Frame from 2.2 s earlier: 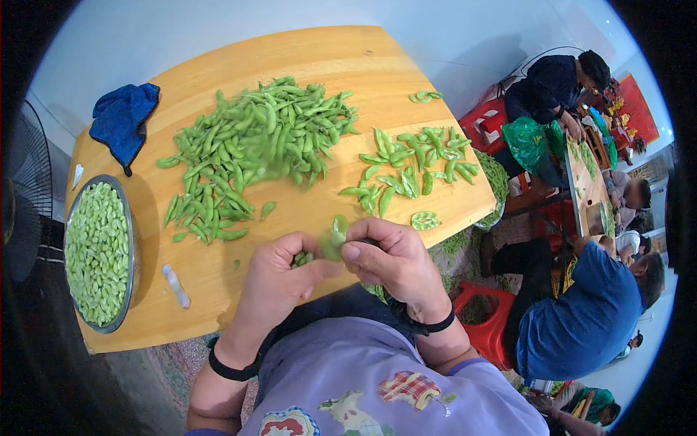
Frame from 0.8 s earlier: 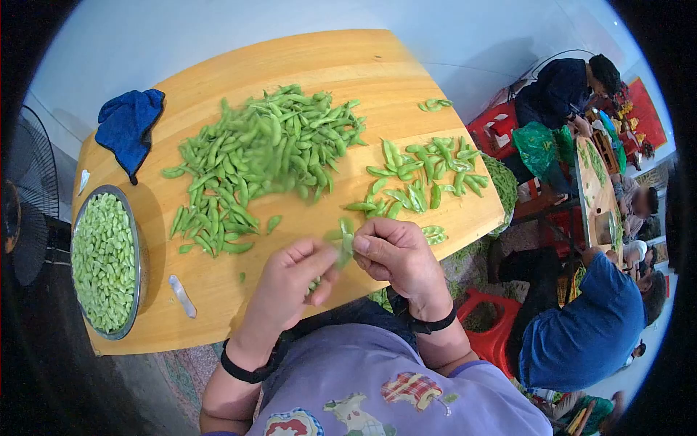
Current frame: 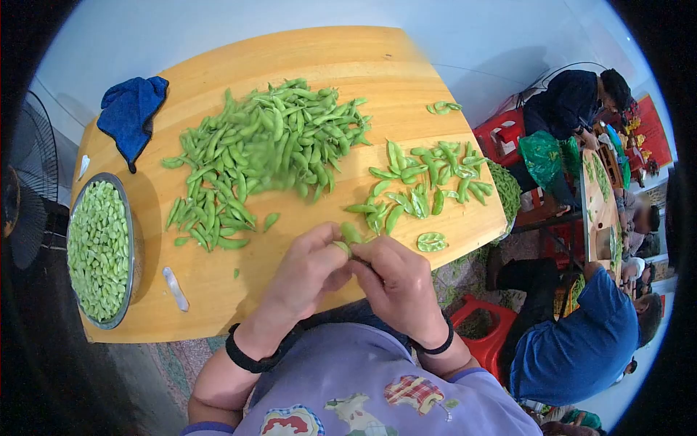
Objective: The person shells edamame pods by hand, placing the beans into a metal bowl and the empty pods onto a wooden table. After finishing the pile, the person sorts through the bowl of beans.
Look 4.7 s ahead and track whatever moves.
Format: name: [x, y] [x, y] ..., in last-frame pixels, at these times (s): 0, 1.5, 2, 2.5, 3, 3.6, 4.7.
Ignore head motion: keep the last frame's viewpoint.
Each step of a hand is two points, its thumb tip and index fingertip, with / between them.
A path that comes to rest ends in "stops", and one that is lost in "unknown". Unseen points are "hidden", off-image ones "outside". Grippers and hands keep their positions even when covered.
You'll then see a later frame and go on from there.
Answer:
handful of shelled beans: hidden [342, 255] [313, 270] hidden hidden hidden hidden
left hand: [345, 250]/[353, 246] [338, 241]/[350, 241] [322, 232]/[334, 241] [48, 221]/[52, 223] [49, 221]/[56, 211] [96, 246]/[79, 208] [89, 239]/[76, 203]
right hand: [357, 262]/[358, 251] [367, 245]/[364, 246] [401, 216]/[401, 194] [423, 200]/[425, 190] [434, 194]/[431, 188] stops

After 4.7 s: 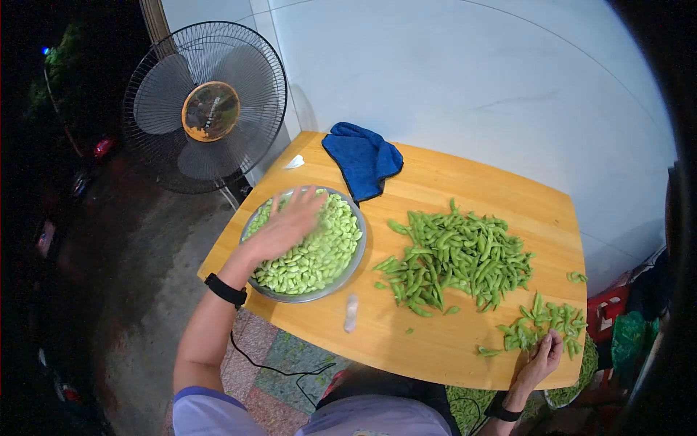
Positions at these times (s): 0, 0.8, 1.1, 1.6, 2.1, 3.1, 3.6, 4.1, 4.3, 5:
pile of empty edamame pods: [542, 324] [542, 324] [542, 324] [542, 324] [542, 324] [542, 324] [545, 324] [571, 316] [581, 334] hidden
small black shelling tool: hidden hidden hidden hidden hidden [545, 379] [557, 412] outside outside hidden
left hand: [317, 232]/[320, 198] [329, 255]/[337, 220] [312, 245]/[317, 213] [271, 205]/[279, 186] [267, 209]/[272, 181] [422, 394]/[436, 370] [516, 380]/[528, 330] [579, 354]/[588, 309] [601, 347]/[613, 303] [567, 335]/[579, 292]
right hand: [550, 336]/[549, 333] [551, 335]/[550, 332] [552, 336]/[551, 332] [552, 336]/[551, 332] [554, 345]/[552, 340] [553, 377]/[543, 379] [557, 411]/[552, 409] outside outside [541, 430]/[538, 430]

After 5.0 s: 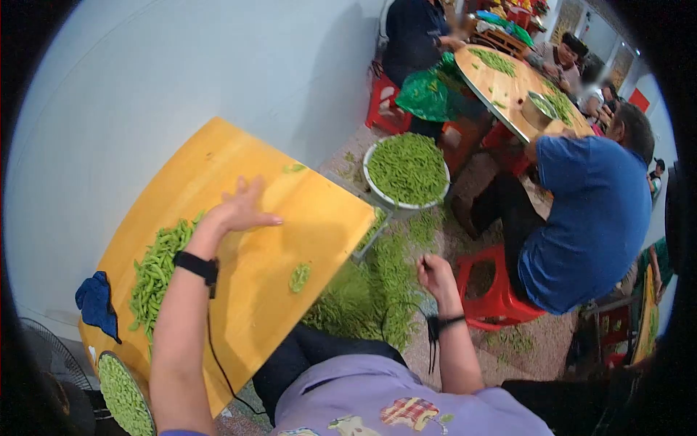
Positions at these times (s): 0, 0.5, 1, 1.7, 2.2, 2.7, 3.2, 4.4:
small black shelling tool: hidden hidden hidden [277, 312] [249, 333] [243, 336] [232, 318] [231, 339]
green edamame pod: hidden hidden hidden hidden hidden hidden [217, 318] [212, 340]
left hand: [280, 222]/[257, 179] [310, 272]/[286, 222] [358, 222]/[346, 220] [178, 311]/[175, 298] [190, 286]/[191, 283] [190, 305]/[189, 301] [210, 327]/[207, 314] [210, 338]/[207, 335]
right hand: [428, 255]/[424, 261] [434, 259]/[431, 259] [430, 250]/[427, 253] [274, 314]/[273, 313] [243, 340]/[244, 336] [238, 345]/[236, 341] [224, 328]/[224, 318] [227, 352]/[226, 345]

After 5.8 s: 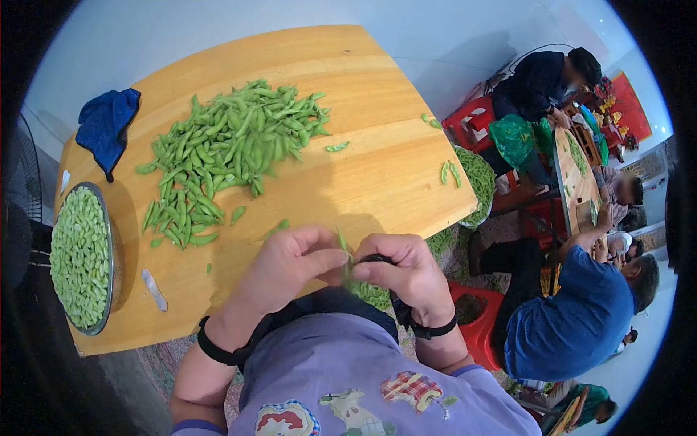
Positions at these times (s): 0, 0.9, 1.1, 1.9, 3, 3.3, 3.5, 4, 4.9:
small black shelling tool: [375, 259] [376, 243] [372, 241] [378, 237] [372, 266] [408, 216] [411, 215] [395, 230] [351, 268]
green edamame pod: [346, 259] [345, 229] [349, 226] [356, 233] [350, 259] [385, 191] [395, 146] stops
green edamame pod: [279, 229] [279, 229] [279, 229] [279, 229] [279, 229] [279, 229] [281, 228] [286, 227] [316, 262]
green edamame pod: hidden hidden hidden [360, 219] [335, 241] [344, 231] [318, 227] stops
left hand: [343, 252]/[342, 257] [343, 226]/[346, 221] [339, 222]/[346, 216] [359, 214]/[362, 221] [355, 257]/[357, 248] [352, 253]/[359, 241] [316, 237]/[308, 208] [271, 233]/[269, 226] [309, 249]/[304, 247]
right hand: [358, 268]/[357, 269] [358, 248]/[359, 243] [355, 246]/[357, 246] [376, 244]/[388, 242] [363, 273]/[366, 260] [398, 217]/[401, 199] [401, 215]/[406, 197] [312, 257]/[304, 221] [334, 282]/[324, 266]

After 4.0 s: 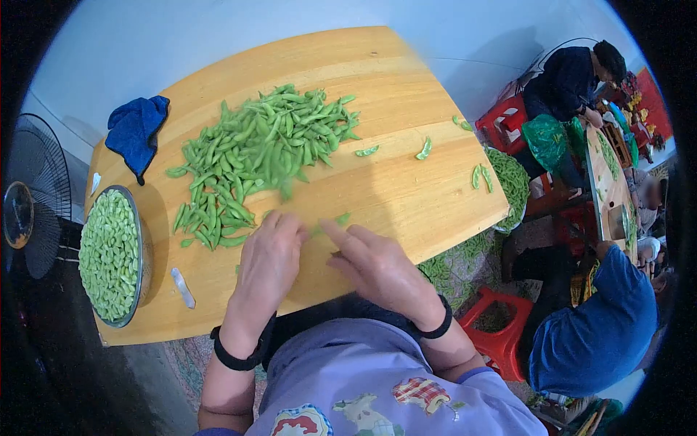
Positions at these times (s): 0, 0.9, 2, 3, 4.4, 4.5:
small black shelling tool: [421, 237] [373, 276] [396, 284] hidden [378, 286] [379, 281]
green edamame pod: [314, 231] [340, 268] [366, 273] [360, 284] [358, 274] [358, 274]
left hand: [298, 238]/[296, 230] [330, 256]/[325, 254] [367, 266]/[361, 265] [356, 267]/[354, 271] [337, 280]/[344, 282] [334, 277]/[342, 277]
right hand: [337, 263]/[330, 227] [355, 289]/[346, 273] [378, 300]/[380, 284] [378, 303]/[373, 291] [358, 298]/[360, 288] [358, 296]/[360, 286]

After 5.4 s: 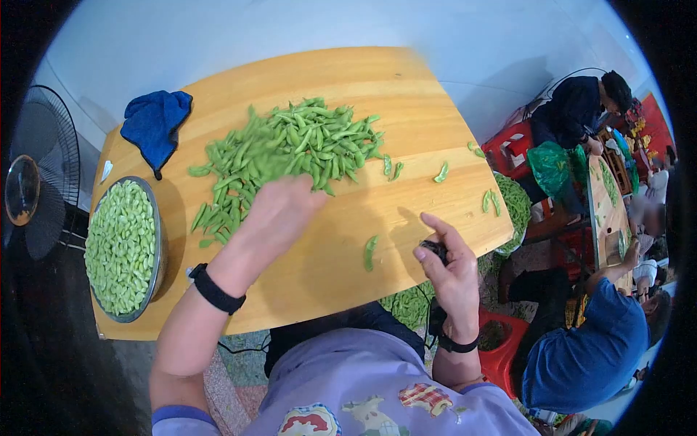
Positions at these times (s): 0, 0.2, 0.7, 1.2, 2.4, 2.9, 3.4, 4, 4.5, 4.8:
small black shelling tool: [433, 252] [426, 257] [405, 243] [420, 223] [412, 266] [408, 284] [404, 285] [410, 279] [416, 275] [410, 284]
green edamame pod: hidden [314, 205] [377, 229] [404, 246] [387, 254] [382, 255] [377, 257] [383, 260] [389, 257] [385, 269]
left hand: [309, 203]/[312, 198] [312, 200]/[313, 195] [368, 233]/[361, 238] [385, 259]/[388, 250] [387, 256]/[391, 255] [378, 252]/[368, 258] [389, 262]/[383, 260] [401, 275]/[393, 271] [388, 272]/[391, 266] [377, 253]/[376, 258]
right hand: [419, 253]/[428, 220] [409, 261]/[413, 232] [388, 249]/[389, 228] [410, 227]/[405, 224] [405, 274]/[393, 267] [392, 296]/[388, 275] [390, 295]/[392, 280] [396, 287]/[393, 280] [405, 280]/[397, 279] [394, 292]/[396, 286]

